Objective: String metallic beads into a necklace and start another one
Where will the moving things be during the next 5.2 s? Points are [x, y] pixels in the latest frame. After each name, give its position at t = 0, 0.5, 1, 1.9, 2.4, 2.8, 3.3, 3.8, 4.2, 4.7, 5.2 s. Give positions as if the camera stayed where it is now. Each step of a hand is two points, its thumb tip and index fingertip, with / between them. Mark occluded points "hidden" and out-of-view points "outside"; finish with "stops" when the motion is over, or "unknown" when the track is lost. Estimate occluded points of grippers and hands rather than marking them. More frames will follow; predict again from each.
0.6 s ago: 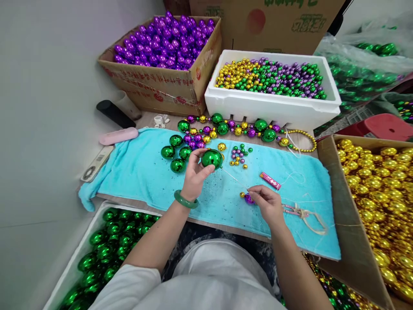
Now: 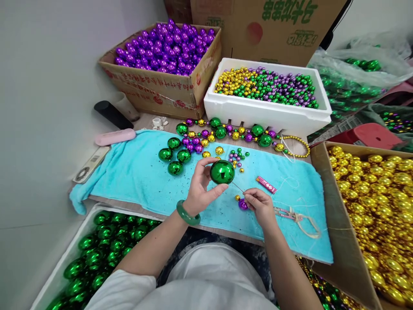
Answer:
long beading needle with string: [237, 187] [241, 190] [238, 187] [242, 171] [263, 165] [268, 162] [257, 165] [235, 169] [234, 170] [232, 172] [226, 164]
large green bead: [222, 172] [227, 177] [224, 173] [244, 179] [265, 180] [270, 179] [262, 180] [246, 183] [245, 183] [236, 178] [240, 187]
small lilac bead: hidden hidden hidden hidden hidden hidden hidden [222, 152] [219, 151] [228, 167] [232, 178]
left hand: [229, 187]/[217, 162] [234, 192]/[223, 165] [231, 186]/[220, 163] [224, 172]/[225, 168] [220, 165]/[221, 163] [227, 163]/[231, 160] [234, 159]/[236, 156] [221, 150]/[223, 147] [219, 152]/[218, 146] [230, 163]/[227, 162] [228, 160]/[227, 161]
right hand: [245, 194]/[244, 196] [245, 194]/[244, 195] [243, 195]/[243, 196] [247, 189]/[249, 191] [269, 190]/[271, 193] [272, 189]/[274, 192] [267, 190]/[267, 193] [255, 194]/[255, 196] [254, 194]/[254, 196] [241, 187]/[244, 185] [231, 182]/[230, 182]

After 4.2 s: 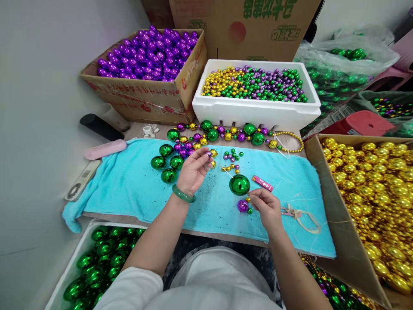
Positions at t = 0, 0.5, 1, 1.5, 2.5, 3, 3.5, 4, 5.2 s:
long beading needle with string: [228, 172] [225, 174] [217, 168] [222, 163] [223, 174] [225, 175] [220, 172] [229, 171] [227, 171]
large green bead: [239, 185] [230, 180] [233, 191] stops
small lilac bead: [210, 155] [221, 170] [225, 181] [230, 193] hidden hidden hidden hidden hidden
medium gold bead: hidden hidden [213, 164] [212, 163] [199, 157] [205, 163] [222, 178] [238, 181] [236, 180]
left hand: [210, 156]/[208, 150] [221, 167]/[219, 165] [217, 165]/[216, 165] [217, 167]/[217, 160] [198, 153]/[201, 150] [207, 167]/[206, 155] [214, 178]/[219, 164] [230, 153]/[229, 154] [201, 149]/[206, 147]
right hand: [250, 195]/[250, 198] [236, 189]/[240, 187] [224, 185]/[224, 186] [235, 186]/[232, 186] [242, 192]/[239, 190] [243, 191]/[240, 189] [240, 189]/[237, 188] [245, 189]/[242, 187] [244, 189]/[242, 188]

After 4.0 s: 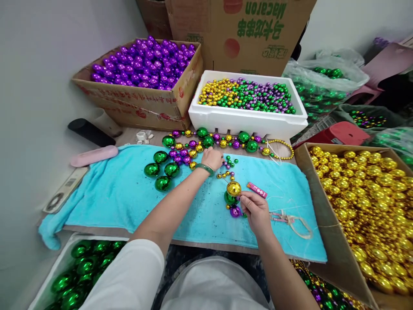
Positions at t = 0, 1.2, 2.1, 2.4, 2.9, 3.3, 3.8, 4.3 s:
long beading needle with string: [225, 178] [223, 178] [226, 176] [222, 175] [219, 178] [219, 180] [219, 182] [213, 182]
small green bead: hidden [201, 157] [230, 179] [227, 179] [224, 181] [224, 183] [225, 185] [220, 187]
medium purple bead: hidden hidden hidden hidden [192, 160] [192, 165] [190, 167] [194, 175]
left hand: [225, 160]/[224, 161] [197, 157]/[202, 155] [201, 168]/[203, 163] [186, 162]/[191, 160] [190, 159]/[194, 152] [190, 165]/[193, 156] [190, 168]/[191, 157] [198, 181]/[197, 164]

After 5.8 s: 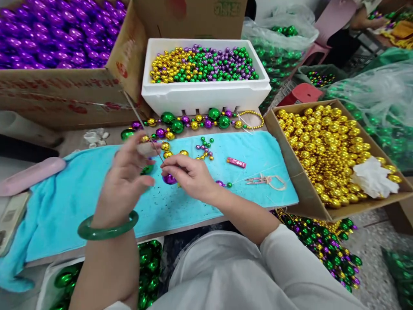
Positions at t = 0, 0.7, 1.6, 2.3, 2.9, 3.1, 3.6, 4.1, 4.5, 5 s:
long beading needle with string: [145, 127] [249, 165] [205, 165] [191, 172] [186, 174] [186, 176] [177, 176] [175, 182] [169, 188] [170, 190]
medium purple bead: [169, 177] [166, 177] [173, 195] stops
small gold bead: hidden hidden [187, 147] [163, 155] [153, 159] [159, 160] [192, 185] [191, 189] [189, 195] [190, 194]
large green bead: [136, 183] [136, 183] [136, 183] [136, 183] [138, 184] [139, 185] [141, 185] [130, 186] stops
left hand: [159, 177]/[151, 145] [177, 175]/[178, 172] [188, 149]/[190, 145] [161, 156]/[166, 149] [150, 159]/[158, 152] [156, 164]/[162, 155] [147, 185]/[140, 177] [111, 182]/[129, 172] [112, 179]/[132, 176] [113, 188]/[133, 173]
right hand: [164, 169]/[157, 172] [265, 151]/[258, 156] [219, 183]/[216, 184] [209, 186]/[207, 188] [205, 187]/[204, 189] [204, 186]/[202, 188] [197, 189]/[196, 191] [197, 193]/[195, 195] [195, 198]/[194, 200] [195, 197]/[193, 199]

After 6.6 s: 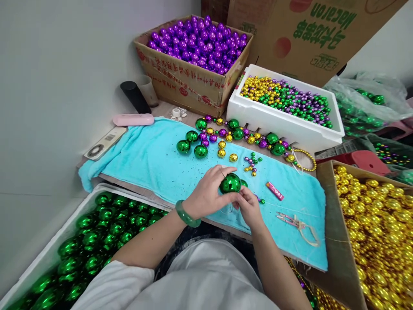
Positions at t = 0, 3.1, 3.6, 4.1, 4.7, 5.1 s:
long beading needle with string: [224, 175] [165, 113] [188, 116] [263, 174] [273, 177] [267, 179]
large green bead: [243, 184] [270, 195] [282, 183] stops
small lilac bead: hidden [257, 193] [271, 180] stops
medium gold bead: hidden [250, 191] [263, 179] stops
small green bead: hidden [243, 189] [256, 178] stops
medium purple bead: hidden [236, 187] [248, 177] stops
small gold bead: hidden [225, 183] [238, 174] stops
large green bead: [230, 184] [215, 176] [230, 166] [234, 167] stops
short strand of purple, gold and green beads: [257, 199] [289, 198] [297, 195] stops
left hand: [241, 196]/[241, 173] [171, 108]/[173, 108] [204, 135]/[207, 136] [247, 187]/[247, 193] [250, 170]/[247, 168] [247, 161]/[248, 158]
right hand: [235, 194]/[234, 195] [316, 200]/[316, 201] [322, 202]/[318, 200] [251, 185]/[248, 183] [264, 192]/[258, 190] [266, 197]/[262, 197]

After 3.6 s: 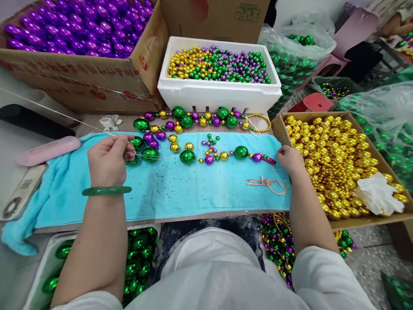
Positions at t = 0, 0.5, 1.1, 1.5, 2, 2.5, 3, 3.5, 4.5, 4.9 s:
long beading needle with string: [84, 123] [214, 153] [222, 152] [220, 156] [208, 154] [191, 156] stops
small lilac bead: hidden hidden hidden hidden [188, 131] [166, 135] [161, 138] [180, 147] [205, 166] [203, 167]
left hand: [126, 137]/[131, 137] [204, 172]/[208, 176] [197, 154]/[198, 152] [205, 144]/[206, 141] [187, 129]/[193, 127] [162, 134]/[168, 130] [160, 138]/[160, 132] [169, 143]/[161, 122] [160, 131]/[169, 130] [158, 130]/[166, 129]
right hand: [280, 154]/[278, 154] [202, 169]/[200, 167] [216, 170]/[213, 170] [222, 174]/[221, 174] [220, 172]/[218, 173] [208, 173]/[207, 174] [204, 173]/[203, 175] [204, 170]/[204, 172] [208, 170]/[208, 172] [207, 172]/[207, 174]

